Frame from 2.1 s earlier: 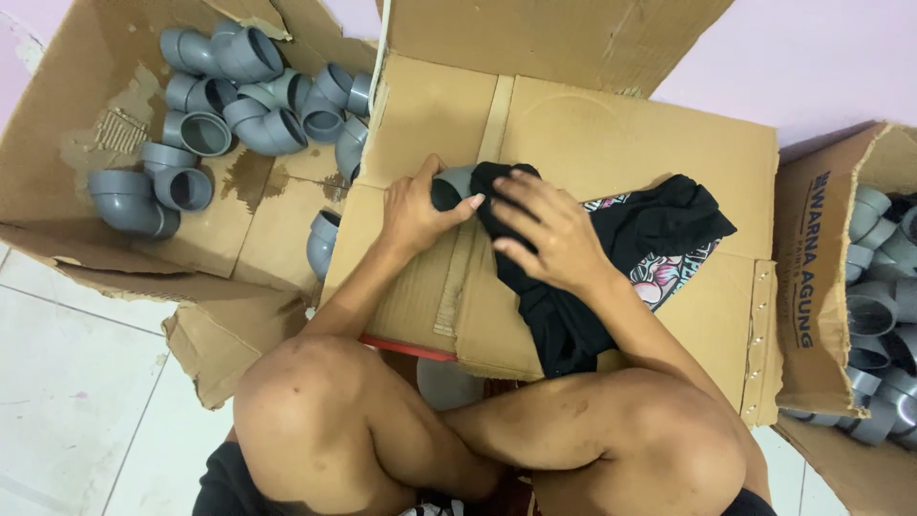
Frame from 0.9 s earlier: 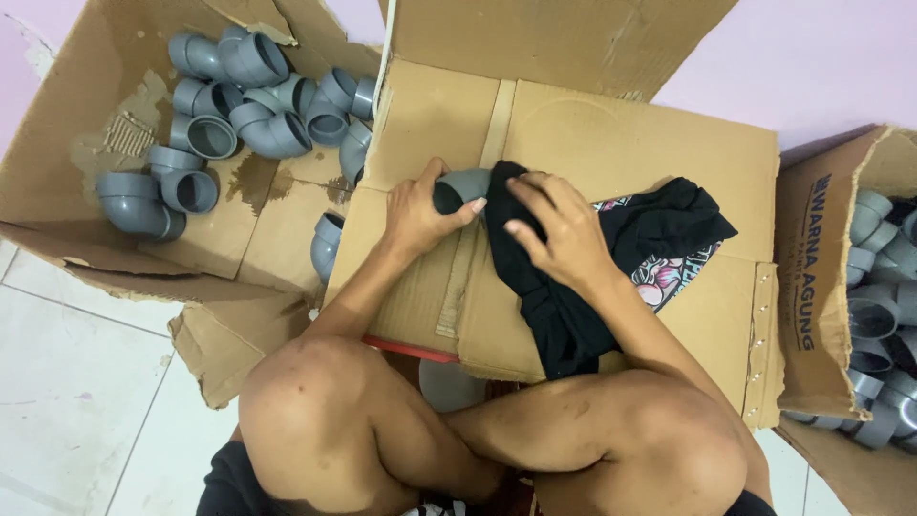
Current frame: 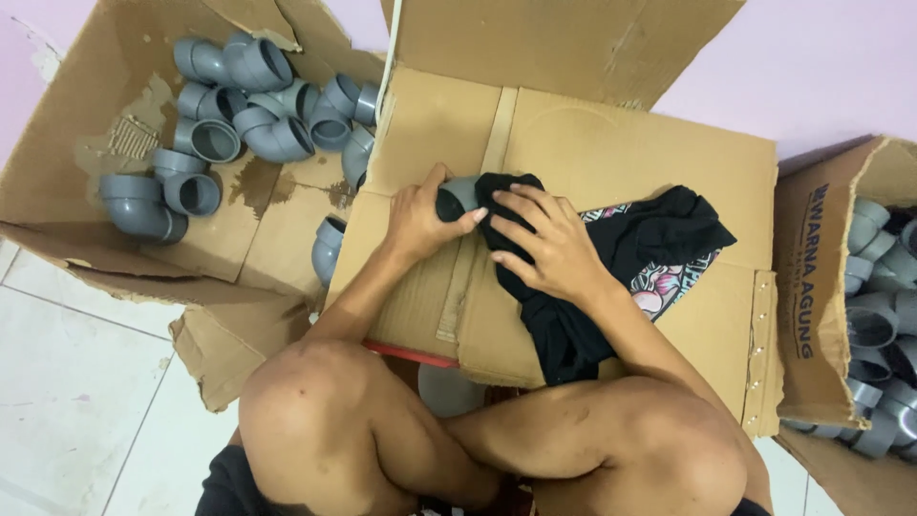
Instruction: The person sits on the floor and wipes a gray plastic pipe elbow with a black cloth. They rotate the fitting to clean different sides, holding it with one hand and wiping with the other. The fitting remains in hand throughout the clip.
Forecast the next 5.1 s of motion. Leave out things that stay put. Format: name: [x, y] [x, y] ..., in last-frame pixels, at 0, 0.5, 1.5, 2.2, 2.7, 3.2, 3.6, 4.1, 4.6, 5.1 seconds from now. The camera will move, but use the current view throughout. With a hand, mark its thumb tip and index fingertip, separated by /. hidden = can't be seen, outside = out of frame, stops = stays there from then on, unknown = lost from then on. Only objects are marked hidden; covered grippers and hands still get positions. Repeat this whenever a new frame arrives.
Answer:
gray plastic pipe elbow: [460, 196] [471, 208] [474, 203] [475, 191] [483, 205] [476, 206] [482, 207] stops
left hand: [485, 215]/[452, 187] [493, 237]/[473, 179] [490, 232]/[467, 186] [491, 207]/[474, 163] [496, 241]/[489, 174] [494, 239]/[483, 174] [496, 243]/[480, 178] [486, 247]/[480, 187] [490, 249]/[475, 185] [493, 243]/[488, 182]
right hand: [489, 257]/[486, 219] [507, 229]/[500, 186] [528, 209]/[526, 193] [507, 228]/[510, 186] [522, 220]/[507, 214] [513, 231]/[496, 222] [535, 216]/[517, 189] [539, 232]/[511, 245] [524, 224]/[495, 234] [503, 236]/[509, 186]

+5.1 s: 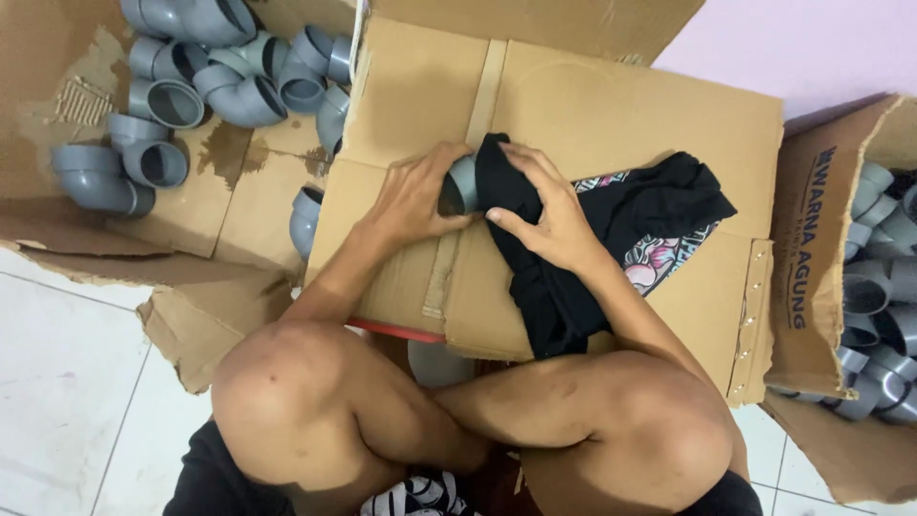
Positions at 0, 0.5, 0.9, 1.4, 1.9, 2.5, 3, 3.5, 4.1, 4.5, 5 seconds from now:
right hand: [489, 209]/[496, 154] [489, 206]/[491, 190] [481, 211]/[485, 179] [500, 189]/[517, 166] [507, 184]/[520, 160] [489, 208]/[506, 162] [487, 211]/[496, 177] [474, 228]/[484, 188] [497, 192]/[517, 166] [488, 208]/[493, 161] [496, 228]/[494, 214]

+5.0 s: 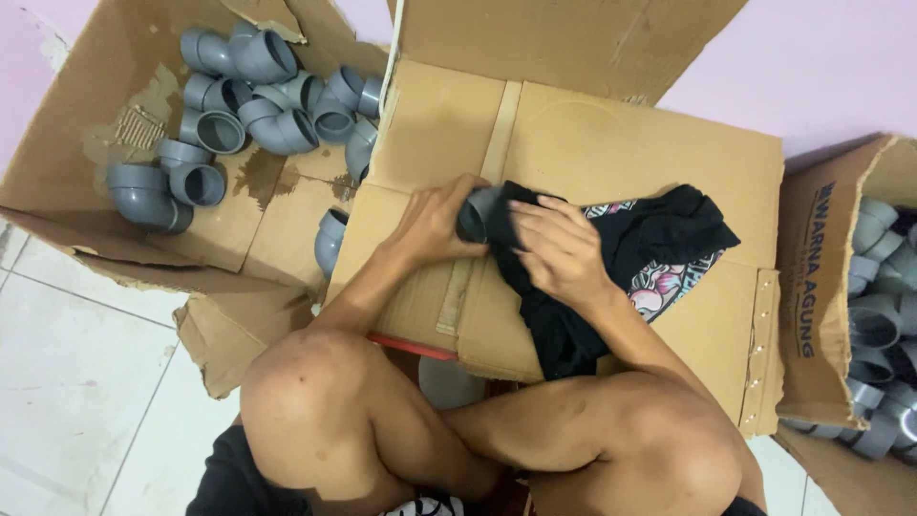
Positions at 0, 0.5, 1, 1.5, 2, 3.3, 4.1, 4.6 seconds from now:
gray plastic pipe elbow: [480, 215] [470, 212] [471, 209] [475, 213] [480, 210] [474, 203] [459, 201] [459, 198]
left hand: [494, 246]/[487, 188] [490, 252]/[484, 190] [488, 251]/[476, 190] [490, 244]/[474, 189] [490, 245]/[473, 186] [492, 236]/[478, 170] stops
right hand: [509, 248]/[508, 236] [497, 240]/[501, 234] [499, 239]/[505, 225] [518, 214]/[522, 206] [525, 204]/[527, 194] [514, 219]/[520, 186] [489, 252]/[485, 223] [490, 257]/[489, 215]

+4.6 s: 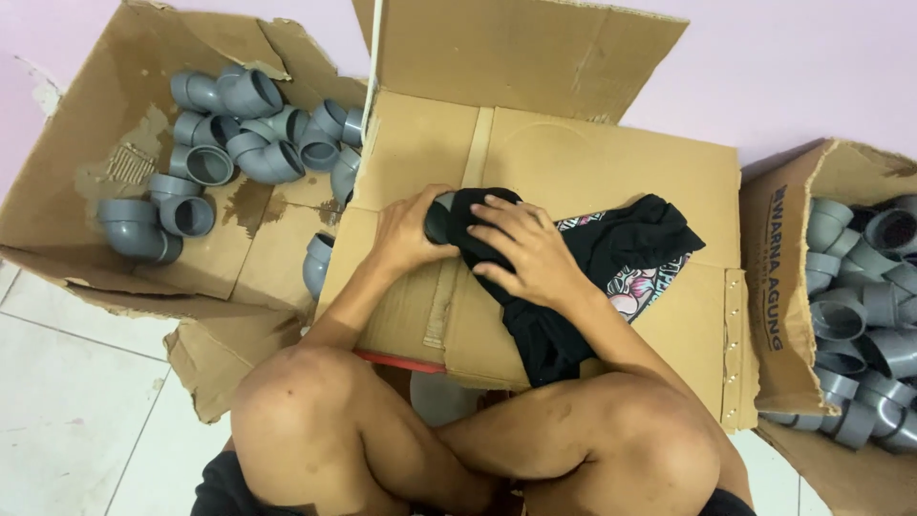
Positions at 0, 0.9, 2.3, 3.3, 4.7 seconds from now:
right hand: [470, 270]/[468, 230] [492, 235]/[492, 210] stops

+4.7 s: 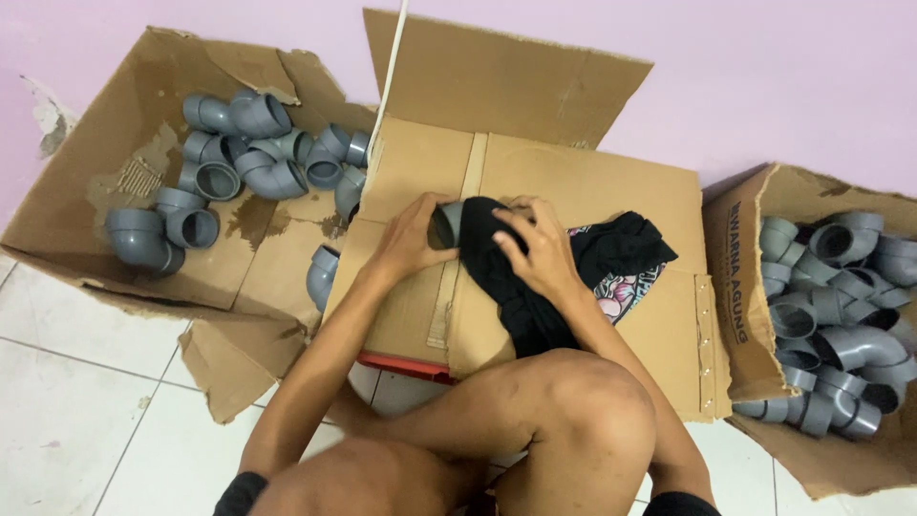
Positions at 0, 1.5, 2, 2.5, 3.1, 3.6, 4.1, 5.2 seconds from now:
right hand: [496, 234]/[494, 212] [492, 233]/[492, 208] [477, 246]/[481, 220] [479, 248]/[481, 223] [492, 241]/[494, 224] [479, 256]/[484, 240] [480, 253]/[484, 240] [488, 237]/[486, 214]

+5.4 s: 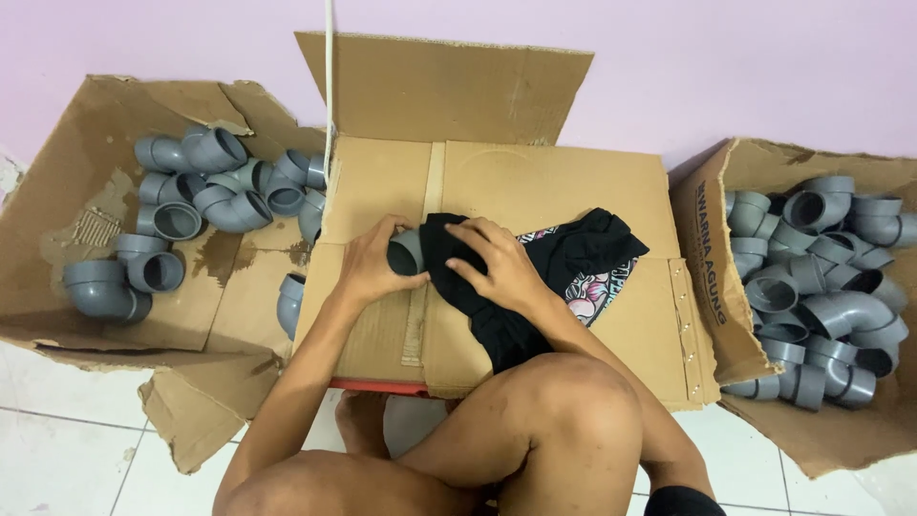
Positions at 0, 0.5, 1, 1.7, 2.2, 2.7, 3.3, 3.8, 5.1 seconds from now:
left hand: [432, 279]/[411, 227] [433, 276]/[411, 227] [440, 278]/[417, 227] [433, 276]/[428, 218] [433, 281]/[426, 225] [434, 282]/[422, 225] [435, 281]/[415, 231] [433, 276]/[416, 222] [434, 285]/[421, 227]
right hand: [448, 259]/[446, 228] [450, 253]/[448, 226] [454, 259]/[447, 233] [460, 260]/[457, 225] [463, 259]/[458, 230] [461, 261]/[458, 232] [448, 294]/[445, 270] [455, 271]/[452, 250] [469, 258]/[463, 228]

